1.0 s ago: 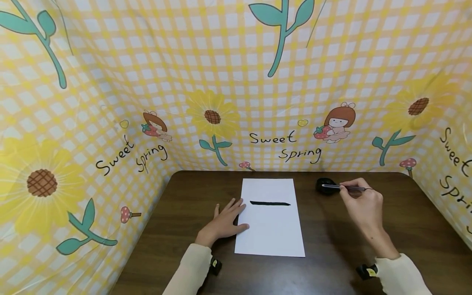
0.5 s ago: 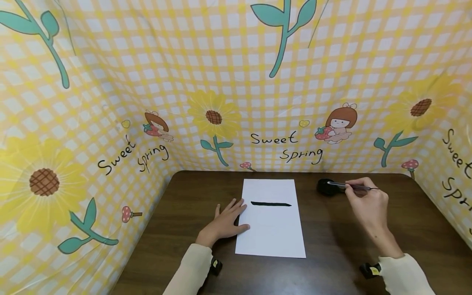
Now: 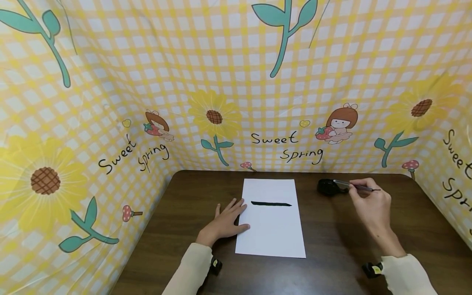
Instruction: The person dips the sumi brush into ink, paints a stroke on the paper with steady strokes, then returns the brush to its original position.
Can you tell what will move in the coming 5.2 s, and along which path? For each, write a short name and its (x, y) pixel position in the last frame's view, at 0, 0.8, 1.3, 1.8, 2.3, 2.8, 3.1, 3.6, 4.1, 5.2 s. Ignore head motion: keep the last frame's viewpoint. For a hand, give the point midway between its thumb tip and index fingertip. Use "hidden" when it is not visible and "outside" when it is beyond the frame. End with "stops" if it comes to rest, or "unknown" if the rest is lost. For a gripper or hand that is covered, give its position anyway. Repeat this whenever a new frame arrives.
sumi brush with dark brown handle: (355, 186) (359, 184) (356, 188) (353, 191) (347, 195) (344, 199) (344, 201) (341, 205) (341, 206) (341, 209)
right hand: (341, 184) (345, 181) (343, 185) (339, 189) (336, 194) (332, 198) (334, 203) (331, 208) (331, 208) (332, 213)

